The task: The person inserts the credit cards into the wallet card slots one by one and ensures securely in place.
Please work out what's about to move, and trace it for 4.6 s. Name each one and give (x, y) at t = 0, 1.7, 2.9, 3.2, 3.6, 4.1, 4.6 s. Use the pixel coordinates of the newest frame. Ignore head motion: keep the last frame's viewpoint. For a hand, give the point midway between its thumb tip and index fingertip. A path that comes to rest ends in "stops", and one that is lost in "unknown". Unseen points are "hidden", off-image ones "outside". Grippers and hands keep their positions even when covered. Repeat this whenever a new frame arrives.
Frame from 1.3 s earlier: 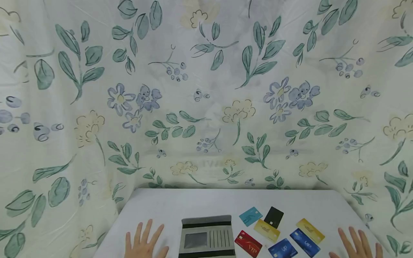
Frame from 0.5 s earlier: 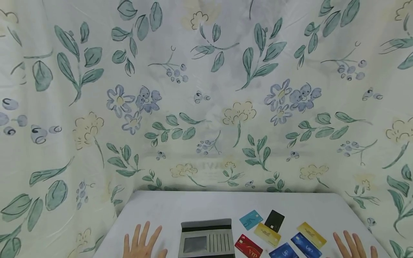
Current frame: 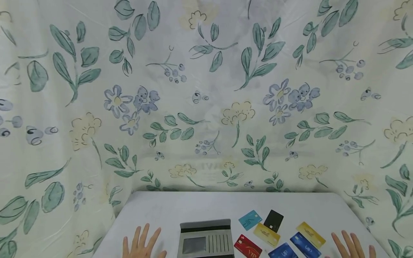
red VIP card with chip: (248, 247) (247, 247) (246, 247) (246, 247) (245, 243) (231, 239) (209, 246)
left hand: (154, 239) (160, 254) (170, 257) stops
right hand: (314, 241) (241, 243) (238, 248) (238, 244) (236, 237) (221, 234) (199, 239)

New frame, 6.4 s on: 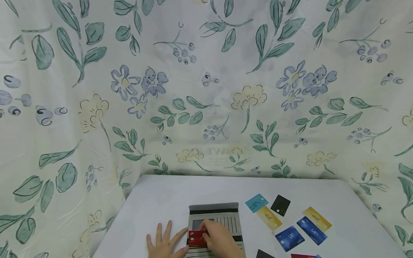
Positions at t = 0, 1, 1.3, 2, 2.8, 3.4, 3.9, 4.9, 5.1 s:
right hand: (191, 231) (191, 233) (192, 234) (191, 235) (191, 233) (190, 234) (188, 237) (187, 243) (187, 243)

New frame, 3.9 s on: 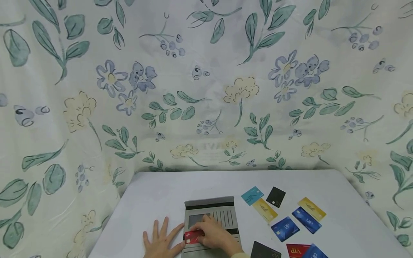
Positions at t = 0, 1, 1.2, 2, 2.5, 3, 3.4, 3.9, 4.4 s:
right hand: (184, 233) (183, 239) (183, 239) (183, 241) (182, 240) (182, 241) (183, 241) (188, 241) (179, 245)

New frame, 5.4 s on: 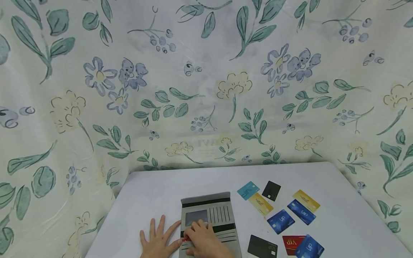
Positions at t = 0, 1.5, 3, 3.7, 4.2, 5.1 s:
dark red VIP card: (294, 244) (294, 244) (294, 244) (297, 245) (299, 241) (298, 227)
blue VIP card: (310, 248) (310, 248) (306, 249) (312, 250) (319, 251) (319, 251)
right hand: (176, 244) (195, 243) (279, 243) (283, 246) (286, 238) (288, 220)

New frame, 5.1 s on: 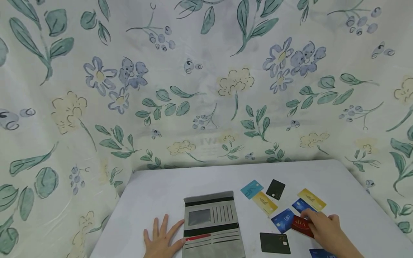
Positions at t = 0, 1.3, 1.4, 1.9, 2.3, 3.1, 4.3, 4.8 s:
dark red VIP card: (303, 226) (286, 214) (284, 213) (273, 214) (261, 212) (239, 212) (211, 216) (205, 223)
right hand: (293, 220) (275, 207) (272, 206) (261, 206) (251, 206) (229, 205) (201, 208) (195, 214)

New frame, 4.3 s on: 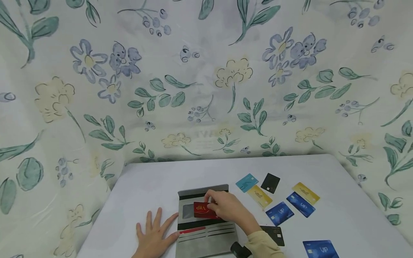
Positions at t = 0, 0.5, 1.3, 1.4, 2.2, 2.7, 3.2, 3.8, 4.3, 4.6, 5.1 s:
dark red VIP card: (206, 210) (200, 217) (190, 225) (189, 226) (190, 228) (190, 229) (190, 228) (189, 230) stops
right hand: (196, 202) (189, 209) (180, 216) (179, 216) (182, 218) (183, 221) (182, 222) (182, 225) (182, 228) (182, 229) (179, 243)

